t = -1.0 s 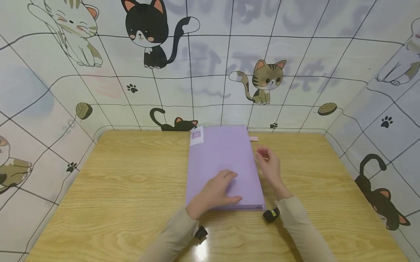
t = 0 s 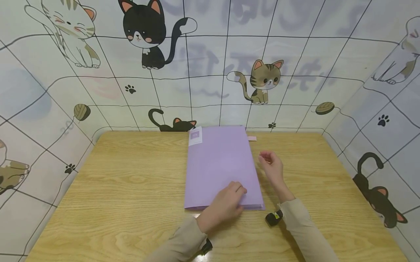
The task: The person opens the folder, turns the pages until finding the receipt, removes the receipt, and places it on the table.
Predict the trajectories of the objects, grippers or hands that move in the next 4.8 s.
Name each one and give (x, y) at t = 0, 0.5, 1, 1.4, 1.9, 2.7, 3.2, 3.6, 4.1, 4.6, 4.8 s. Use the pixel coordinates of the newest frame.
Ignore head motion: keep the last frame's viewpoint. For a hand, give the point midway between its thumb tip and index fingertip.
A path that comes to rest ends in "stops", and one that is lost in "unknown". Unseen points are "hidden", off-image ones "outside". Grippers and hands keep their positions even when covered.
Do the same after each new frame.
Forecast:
purple folder: (222, 166) (222, 165) (222, 163) (221, 162) (217, 160) (210, 163) (201, 167) (194, 168) (190, 169) stops
left hand: (246, 199) (246, 197) (245, 194) (241, 191) (234, 185) (215, 179) (195, 176) (180, 175) (150, 177) (126, 182) (118, 184)
right hand: (263, 156) (262, 156) (258, 156) (254, 160) (246, 161) (241, 162) stops

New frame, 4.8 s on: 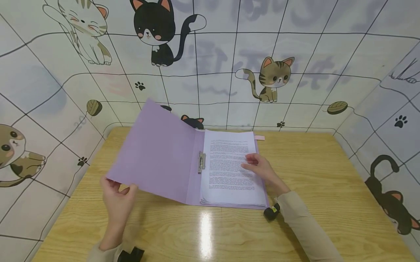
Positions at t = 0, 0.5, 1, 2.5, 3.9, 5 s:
left hand: (127, 178) (119, 186) (121, 198) (147, 186) (172, 170) (172, 175)

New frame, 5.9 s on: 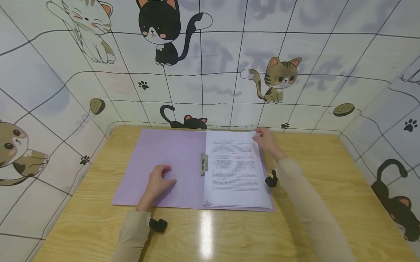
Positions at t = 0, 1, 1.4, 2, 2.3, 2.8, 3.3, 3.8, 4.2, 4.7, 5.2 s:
white printed page: (234, 168) (234, 168) (234, 167) (234, 165) (235, 164) (235, 162) (233, 160) (231, 160) (228, 157) (223, 156) (216, 154)
left hand: (175, 175) (175, 176) (175, 176) (175, 176) (175, 176) (175, 176) (175, 176) (175, 176) (174, 175) (175, 171) (183, 173)
right hand: (257, 133) (254, 131) (254, 131) (253, 137) (252, 143) (250, 147) (248, 151) (243, 152) (236, 149) (224, 145) (213, 143)

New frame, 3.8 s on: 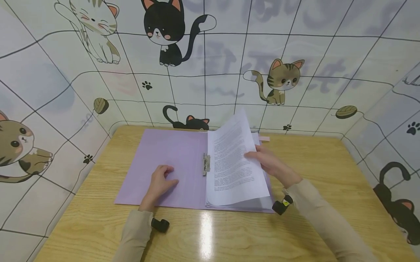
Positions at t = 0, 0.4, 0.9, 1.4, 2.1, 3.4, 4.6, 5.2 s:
white printed page: (234, 160) (230, 158) (226, 156) (218, 155) (206, 157) (190, 162) (188, 165) (187, 165)
left hand: (177, 176) (177, 175) (177, 171) (185, 173) (203, 184) (166, 177) (162, 188) (163, 188)
right hand: (245, 153) (238, 150) (227, 145) (216, 143) (206, 147) (219, 150) (249, 137) (258, 129)

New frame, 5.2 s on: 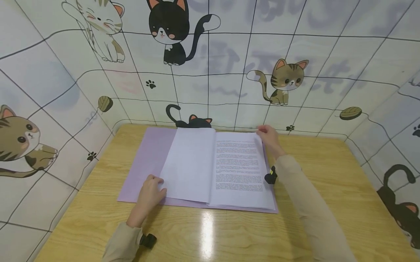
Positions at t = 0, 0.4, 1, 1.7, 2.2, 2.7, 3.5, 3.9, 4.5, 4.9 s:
white printed page: (240, 170) (240, 169) (240, 169) (240, 166) (241, 164) (241, 162) (238, 160) (234, 158) (228, 155) (227, 154)
left hand: (165, 186) (166, 186) (169, 186) (170, 186) (169, 186) (170, 186) (170, 186) (170, 186) (170, 186) (174, 183)
right hand: (260, 130) (263, 129) (263, 129) (257, 135) (253, 143) (253, 147) (247, 147) (240, 143) (230, 139) (226, 138)

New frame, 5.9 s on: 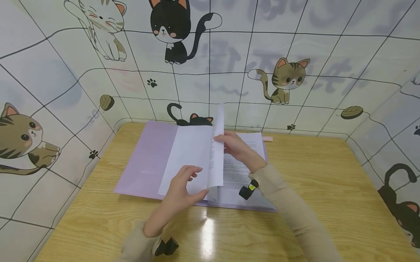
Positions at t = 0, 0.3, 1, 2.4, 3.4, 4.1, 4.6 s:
white printed page: (217, 153) (214, 153) (208, 156) (193, 159) (191, 163) stops
left hand: (207, 181) (210, 179) (199, 176) (172, 180) (170, 187) stops
right hand: (215, 138) (213, 138) (209, 139) (234, 140) (254, 132) (262, 126) (263, 126)

